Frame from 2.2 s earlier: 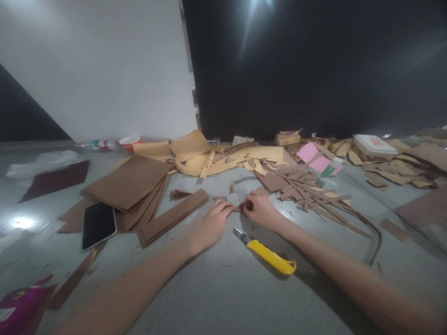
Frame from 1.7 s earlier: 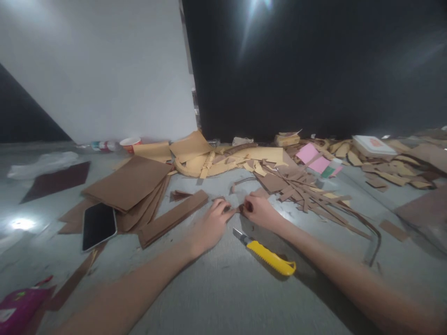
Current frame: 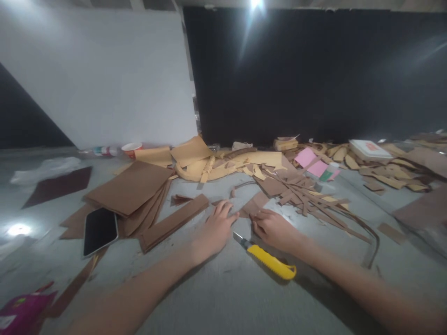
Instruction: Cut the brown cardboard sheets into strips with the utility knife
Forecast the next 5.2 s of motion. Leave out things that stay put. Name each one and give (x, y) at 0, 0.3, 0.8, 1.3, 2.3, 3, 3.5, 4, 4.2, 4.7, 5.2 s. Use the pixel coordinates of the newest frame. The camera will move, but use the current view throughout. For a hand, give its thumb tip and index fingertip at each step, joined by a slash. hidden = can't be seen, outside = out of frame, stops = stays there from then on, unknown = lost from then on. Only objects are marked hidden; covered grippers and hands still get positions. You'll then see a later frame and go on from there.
yellow utility knife: (269, 261) (269, 261) (269, 261) (287, 251) (258, 240) (256, 240) (255, 242) (260, 247) (263, 256) (274, 291) (273, 289)
short brown cardboard strip: (254, 205) (255, 207) (256, 210) (256, 211) (257, 210) (257, 210) (257, 209) (257, 209) (258, 209) (257, 219) (247, 219)
left hand: (223, 224)/(240, 216) (224, 226)/(239, 213) (227, 230)/(247, 218) (229, 227)/(248, 220) (231, 228)/(244, 220) (232, 228)/(243, 220) (232, 229)/(244, 221) (232, 229)/(244, 219) (233, 228)/(244, 220) (234, 224)/(241, 226) (238, 225)/(241, 221)
right hand: (252, 222)/(252, 227) (252, 226)/(249, 226) (255, 234)/(251, 229) (295, 263)/(278, 238) (258, 242)/(248, 223) (261, 243)/(247, 219) (261, 246)/(248, 218) (267, 258)/(252, 226) (270, 266)/(255, 234) (263, 270)/(258, 248) (249, 231)/(247, 217)

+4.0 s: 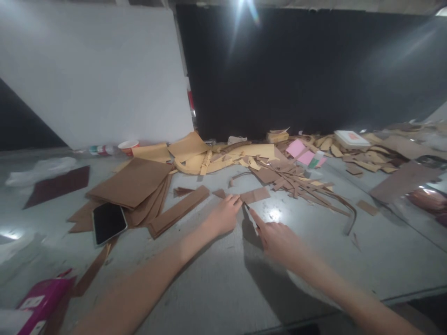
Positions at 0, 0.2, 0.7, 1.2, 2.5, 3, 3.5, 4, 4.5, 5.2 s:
yellow utility knife: (258, 227) (261, 234) (272, 259) stops
short brown cardboard strip: (254, 195) (255, 196) (254, 204) (245, 205) (267, 211) (253, 206) (250, 199) stops
left hand: (233, 214)/(243, 206) (233, 214)/(243, 207) (234, 210)/(240, 212) (238, 210)/(240, 207) (230, 209)/(229, 214) (240, 204)/(241, 209) (238, 200)/(235, 208) (241, 203)/(238, 211) (241, 206)/(238, 210) (236, 202)/(238, 196)
right hand: (265, 235)/(250, 210) (268, 242)/(253, 217) (261, 244)/(257, 228) (248, 216)/(245, 204) (254, 219)/(253, 218) (247, 212)/(249, 211) (253, 191)/(254, 193) (260, 192)/(261, 195) stops

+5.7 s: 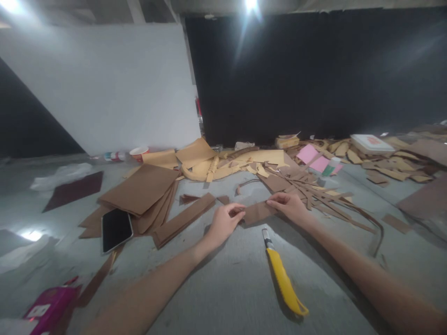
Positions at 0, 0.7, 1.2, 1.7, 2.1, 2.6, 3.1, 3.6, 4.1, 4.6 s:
left hand: (244, 213)/(246, 210) (245, 216)/(247, 213) (244, 216)/(247, 212) (243, 217)/(246, 214) (243, 215)/(247, 212) (237, 222)/(253, 220) (234, 219)/(249, 221) (243, 217)/(249, 214) (245, 214)/(248, 214) (244, 213)/(248, 210)
right hand: (266, 202)/(267, 205) (266, 203)/(267, 207) (266, 204)/(266, 207) (265, 204)/(265, 208) (266, 202)/(265, 206) (265, 203)/(262, 198) (253, 222)/(249, 220) (252, 219)/(248, 217) (252, 214)/(250, 218) (252, 210)/(253, 216)

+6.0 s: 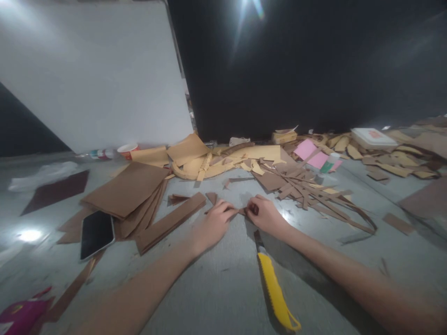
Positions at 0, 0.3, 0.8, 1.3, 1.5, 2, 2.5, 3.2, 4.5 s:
yellow utility knife: (273, 288) (273, 288) (273, 288) (273, 288) (273, 288) (273, 288) (270, 281) (276, 244) (265, 242)
short brown cardboard strip: (247, 212) (247, 212) (247, 212) (248, 213) (248, 212) (255, 209) stops
left hand: (229, 216)/(244, 213) (229, 216)/(241, 214) (230, 218)/(241, 214) (231, 227)/(247, 219) (231, 229)/(247, 220) (233, 230)/(246, 216) (237, 233)/(250, 217) (237, 232)/(251, 217) (237, 225)/(253, 218)
right hand: (249, 210)/(250, 213) (249, 210)/(250, 213) (249, 210)/(249, 212) (249, 210)/(248, 206) (248, 211)/(246, 213) (254, 229)/(249, 228) (263, 292)/(257, 256) (282, 246)/(266, 223) (266, 241)/(257, 221)

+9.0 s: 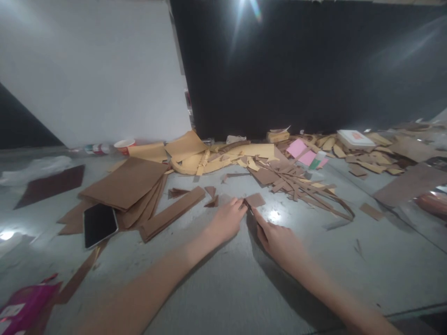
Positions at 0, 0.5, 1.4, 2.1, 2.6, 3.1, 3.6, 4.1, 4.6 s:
yellow utility knife: (262, 228) (263, 229) (275, 248) (272, 263) stops
short brown cardboard strip: (254, 201) (255, 201) (254, 202) (252, 204) (247, 203) stops
left hand: (235, 216)/(247, 211) (238, 219)/(249, 212) (235, 219)/(246, 208) (235, 215)/(248, 210) (233, 205)/(240, 195) (239, 202)/(237, 209) stops
right hand: (261, 228)/(253, 210) (263, 229)/(255, 212) (276, 251)/(264, 227) (251, 191)/(260, 200) (247, 199)/(252, 201) stops

